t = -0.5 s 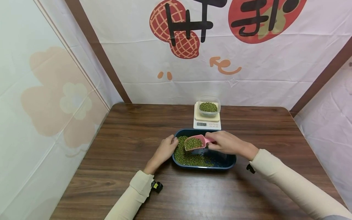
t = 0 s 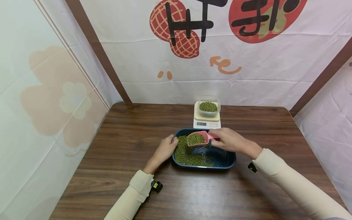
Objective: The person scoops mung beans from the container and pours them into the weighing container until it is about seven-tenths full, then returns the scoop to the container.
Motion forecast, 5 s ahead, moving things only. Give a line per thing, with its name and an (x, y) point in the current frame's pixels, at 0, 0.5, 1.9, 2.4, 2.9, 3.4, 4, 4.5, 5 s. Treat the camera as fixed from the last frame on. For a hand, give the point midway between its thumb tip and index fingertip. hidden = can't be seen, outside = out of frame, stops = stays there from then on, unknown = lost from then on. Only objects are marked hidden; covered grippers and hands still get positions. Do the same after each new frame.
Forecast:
pink plastic scoop: (200, 138) (203, 133) (210, 116) (213, 110) (215, 106) (218, 103) (221, 102) stops
right hand: (205, 140) (208, 135) (212, 118) (215, 114) (218, 111) (220, 108) (222, 107) stops

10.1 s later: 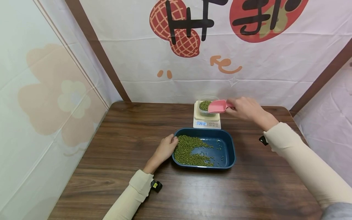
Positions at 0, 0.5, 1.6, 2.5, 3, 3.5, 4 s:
pink plastic scoop: (219, 106) (214, 113) (202, 131) (196, 141) (194, 145) (194, 147) hidden
right hand: (222, 109) (217, 115) (207, 133) (200, 142) (198, 146) (199, 149) unknown

